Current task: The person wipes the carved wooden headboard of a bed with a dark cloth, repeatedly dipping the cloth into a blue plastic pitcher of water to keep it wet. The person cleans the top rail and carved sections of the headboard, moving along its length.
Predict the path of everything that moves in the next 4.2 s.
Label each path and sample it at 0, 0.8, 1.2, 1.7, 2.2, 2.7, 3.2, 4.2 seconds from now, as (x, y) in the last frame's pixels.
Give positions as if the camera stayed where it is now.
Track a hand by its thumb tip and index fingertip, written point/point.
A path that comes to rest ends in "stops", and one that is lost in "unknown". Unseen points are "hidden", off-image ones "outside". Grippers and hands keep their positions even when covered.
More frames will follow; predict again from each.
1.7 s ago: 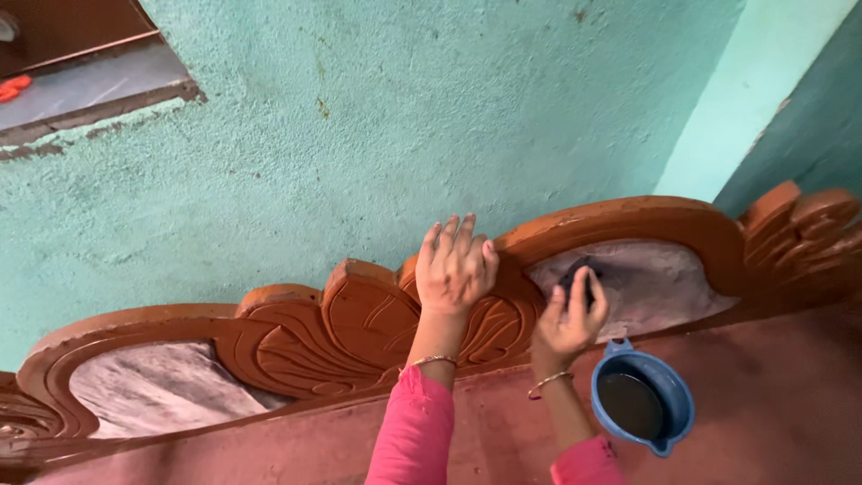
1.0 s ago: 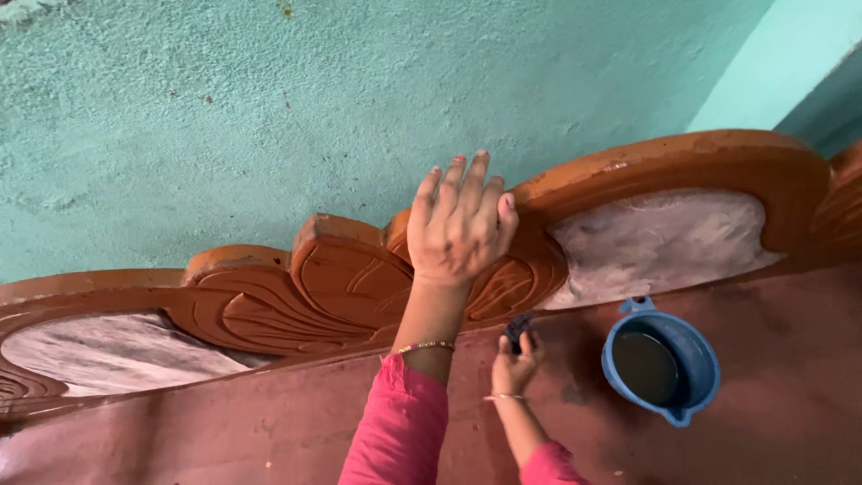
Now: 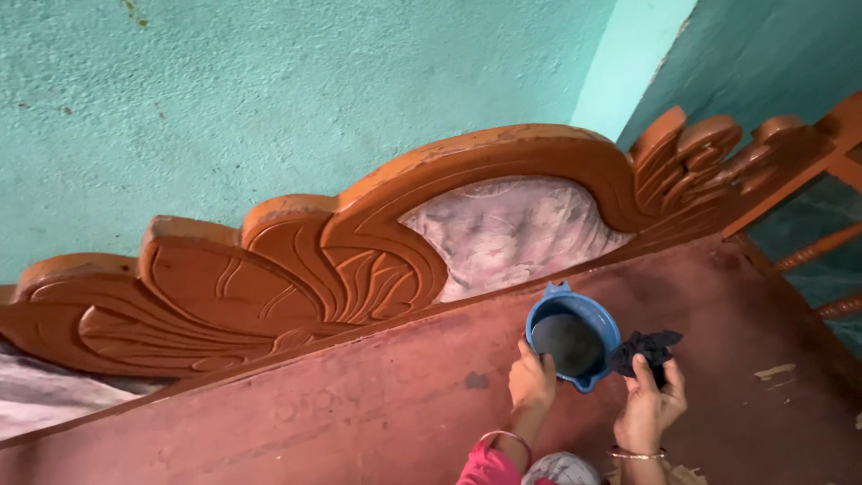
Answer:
dark cloth: (644, 353) (494, 306) (451, 324) (464, 312) (485, 311) (483, 307) (600, 271) (524, 225)
blue plastic pitcher: (571, 337) (389, 390) stops
left hand: (546, 355)/(522, 336) (377, 365)/(358, 352) (412, 219)/(390, 148) (409, 212)/(391, 153) (410, 211)/(389, 153) (409, 208)/(387, 153) (407, 213)/(383, 160) (380, 194)/(393, 147)
right hand: (636, 356)/(654, 343) (491, 297)/(508, 294) (456, 315)/(468, 309) (454, 307)/(469, 300) (474, 308)/(492, 298) (466, 304)/(494, 298) (583, 274)/(607, 258) (513, 235)/(538, 215)

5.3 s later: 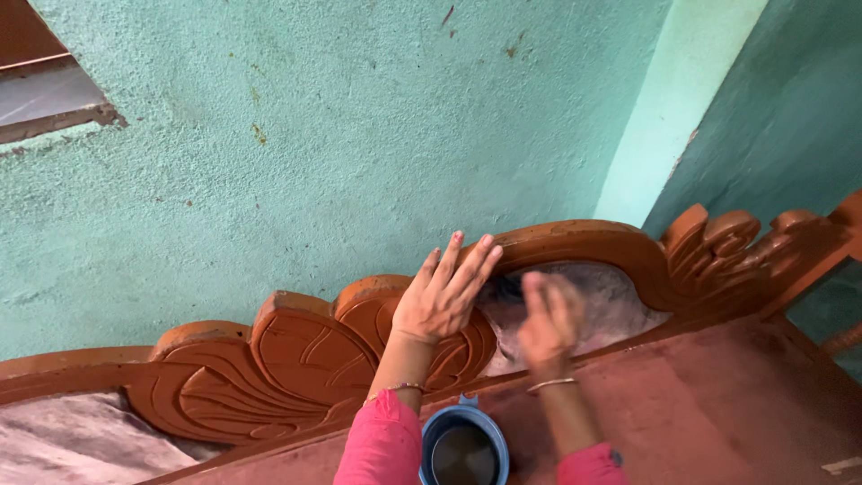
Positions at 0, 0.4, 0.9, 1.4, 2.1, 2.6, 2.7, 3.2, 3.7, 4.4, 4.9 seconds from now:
dark cloth: (512, 287) (560, 291) (515, 328) (503, 298) (540, 307) (551, 344) (557, 320) (559, 340) (560, 295) (584, 288) (659, 318)
right hand: (544, 311)/(536, 276) (544, 294)/(555, 276) (501, 346)/(489, 331) (511, 300)/(501, 294) (549, 304)/(539, 291) (541, 348)/(542, 331) (547, 327)/(544, 310) (548, 338)/(560, 335) (556, 293)/(563, 279) (578, 287)/(595, 272) (650, 318)/(666, 303)

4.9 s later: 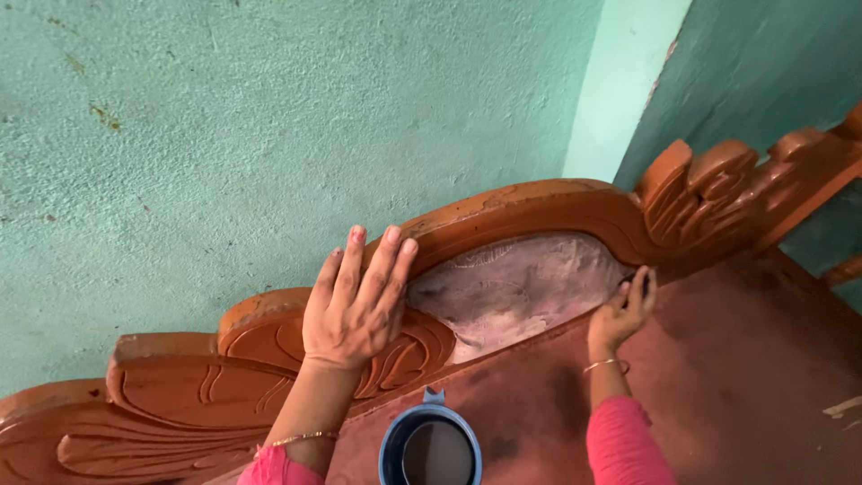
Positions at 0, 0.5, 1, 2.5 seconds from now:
dark cloth: (633, 282) (539, 336) (514, 343) (535, 277)
right hand: (623, 282)/(640, 264) (529, 326)/(525, 323) (517, 327)/(519, 321) (527, 305)/(523, 276)

